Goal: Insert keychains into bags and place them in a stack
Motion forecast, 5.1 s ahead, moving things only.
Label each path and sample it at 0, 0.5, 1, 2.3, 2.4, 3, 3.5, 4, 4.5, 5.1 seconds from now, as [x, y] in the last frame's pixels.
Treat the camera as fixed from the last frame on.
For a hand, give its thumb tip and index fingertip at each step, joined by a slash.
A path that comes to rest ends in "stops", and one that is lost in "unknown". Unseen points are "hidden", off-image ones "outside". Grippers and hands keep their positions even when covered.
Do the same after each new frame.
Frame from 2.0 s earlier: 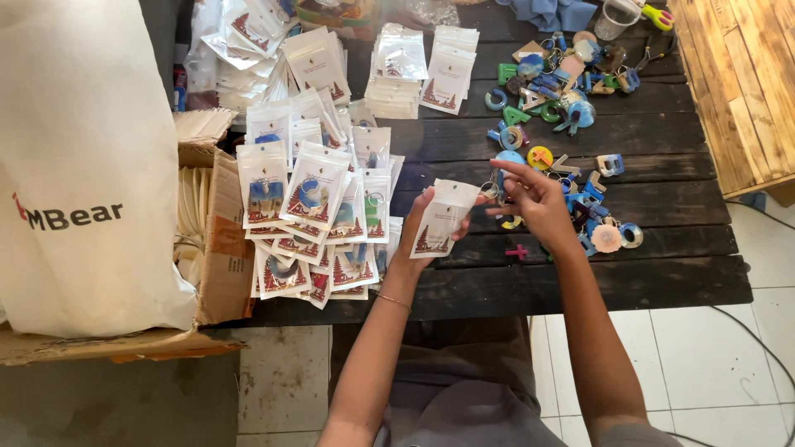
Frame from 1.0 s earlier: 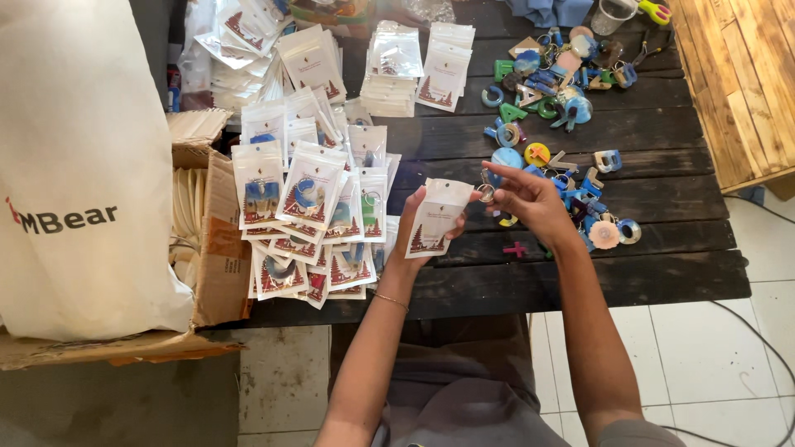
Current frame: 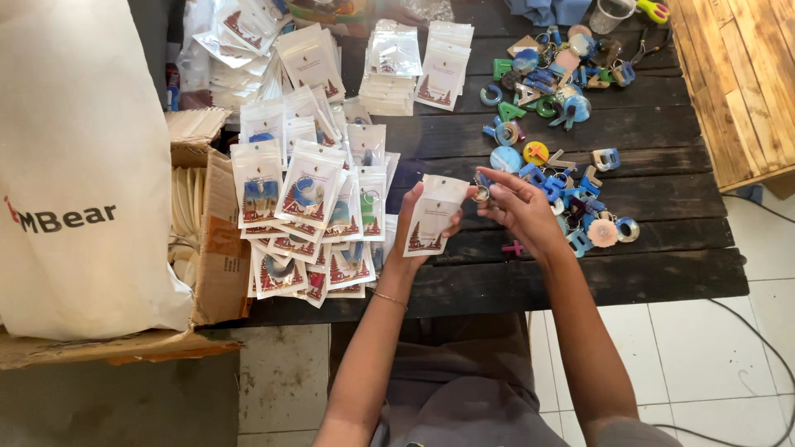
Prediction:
blue resin letter keychain: [482, 187] [485, 191] [479, 182] [489, 187] [491, 190] [481, 185] [480, 182] [479, 186] [504, 184] [496, 187]
left hand: [419, 180]/[458, 184] [416, 174]/[461, 183] [426, 182]/[466, 188] [438, 202]/[473, 192] [433, 198]/[473, 187] [415, 189]/[459, 172] [406, 188]/[453, 171] [421, 191]/[465, 176] [425, 189]/[468, 185] [429, 195]/[471, 197]
right hand: [490, 192]/[485, 169] [482, 197]/[487, 174] [479, 199]/[488, 179] [471, 203]/[488, 185] [470, 203]/[489, 188] [472, 204]/[487, 182] [504, 191]/[504, 181] [496, 190]/[491, 185] [514, 193]/[521, 179] [506, 198]/[515, 182]

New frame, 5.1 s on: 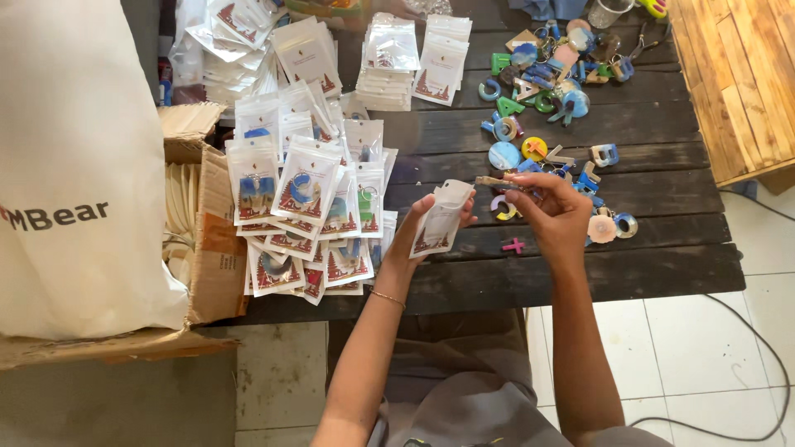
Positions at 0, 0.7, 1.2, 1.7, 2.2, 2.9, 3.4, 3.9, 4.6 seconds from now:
white printed zip bag: [441, 219] [444, 233] [446, 232] [446, 236] [444, 233] [444, 231] [439, 227] stops
blue resin letter keychain: [497, 183] [472, 204] [472, 208] [467, 215] [456, 223] [450, 221] [446, 225] [440, 233] [437, 236]
left hand: [429, 191]/[470, 192] [443, 201]/[483, 214] [443, 200]/[483, 215] [449, 207]/[481, 217] [443, 200]/[479, 207] [437, 197]/[476, 203] [434, 192]/[474, 200] [437, 193]/[463, 203] [433, 188]/[463, 197]
right hand: [506, 194]/[515, 177] [480, 200]/[469, 191] [479, 200]/[469, 191] [476, 205]/[463, 197] [472, 209]/[461, 198] [465, 199]/[455, 190] [474, 206]/[457, 188] [461, 209]/[459, 198] [449, 221]/[451, 218]

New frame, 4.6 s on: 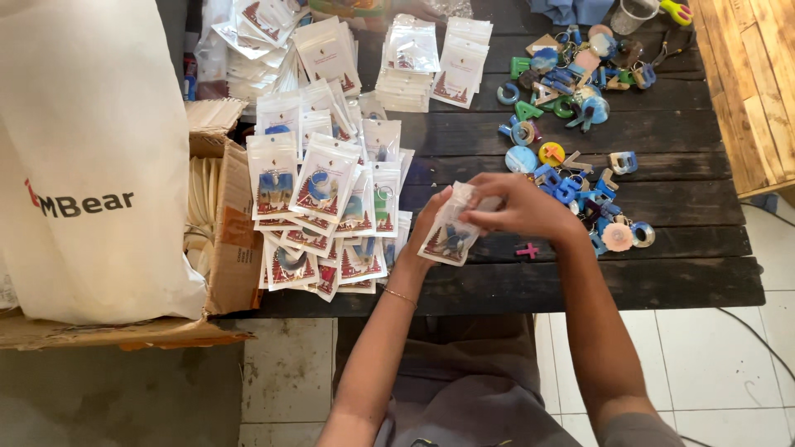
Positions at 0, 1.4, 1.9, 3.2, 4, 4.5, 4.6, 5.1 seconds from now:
white printed zip bag: [452, 226] [483, 221] [515, 173] hidden hidden hidden hidden hidden
blue resin letter keychain: [451, 236] [482, 232] [512, 183] hidden hidden hidden hidden hidden
white printed zip bag: [460, 75] [460, 75] [460, 75] [460, 75] [469, 121] [494, 187] [496, 189] [498, 194]
left hand: [449, 189]/[478, 198] [479, 196]/[477, 201] [469, 212]/[486, 199] [493, 212]/[500, 201] [459, 193]/[467, 177] [473, 193]/[476, 210] [474, 195]/[476, 210] [475, 199]/[479, 210]
right hand: [464, 222]/[467, 219] [501, 201]/[501, 196] [525, 176]/[526, 168] [455, 118]/[466, 123] [487, 152]/[489, 157] [485, 215]/[488, 228] stops

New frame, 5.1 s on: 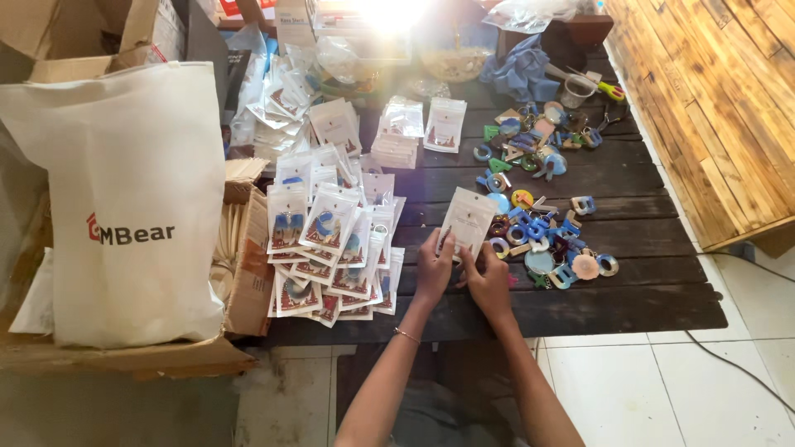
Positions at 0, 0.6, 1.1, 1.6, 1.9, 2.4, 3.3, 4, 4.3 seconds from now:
white printed zip bag: [466, 225] [466, 224] [460, 225] [469, 240] [449, 258] [474, 263] [449, 280] [446, 284] [448, 292]
left hand: [451, 234]/[455, 244] [451, 236]/[455, 244] [447, 232]/[454, 229] [432, 234]/[471, 249] [460, 241]/[465, 231] [464, 245]/[466, 246] [442, 244]/[457, 258] [460, 278]/[475, 264] [467, 291]/[477, 293]
right hand: [462, 247]/[467, 259] [462, 249]/[467, 260] [466, 230]/[483, 215] [473, 226]/[482, 219] [466, 242]/[470, 239] [466, 247]/[468, 247] [459, 259]/[462, 256] [471, 273]/[474, 265] [474, 286]/[472, 288]

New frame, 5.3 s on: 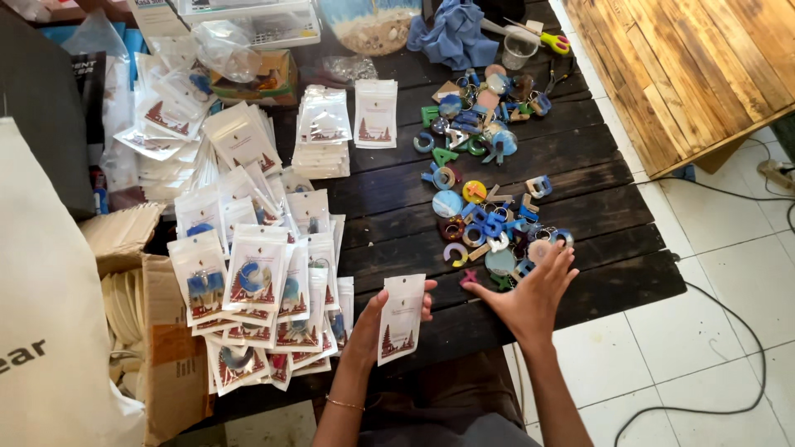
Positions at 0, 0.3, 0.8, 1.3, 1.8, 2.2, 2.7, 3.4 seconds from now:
white printed zip bag: [401, 318] [401, 313] [403, 315] [403, 315] [404, 310] [427, 298] [411, 226] [373, 211]
magenta cross-shaped keychain: [468, 278] [478, 249] stops
pink flower-shaped keychain: [539, 251] [520, 243] [522, 250] [522, 250] [522, 250] [527, 254] stops
blue ring-shaped keychain: [562, 238] [550, 221] [550, 220] [550, 220] [550, 220] [550, 220] hidden hidden
green letter keychain: [503, 279] [503, 279] [503, 279] [503, 279] [503, 277] [507, 272] [509, 205] hidden
left hand: [380, 290]/[429, 284] [387, 285]/[434, 281] [384, 284]/[432, 282] [383, 285]/[433, 282] [386, 282]/[433, 276] [414, 275]/[440, 251] [405, 197]/[429, 193] [443, 162]/[432, 142]
right hand: [465, 290]/[559, 239] [465, 249]/[548, 216] [545, 266]/[572, 229] [504, 289]/[532, 278] [505, 287]/[524, 267] [512, 278]/[516, 268] [505, 207]/[503, 200] [497, 160]/[499, 136]

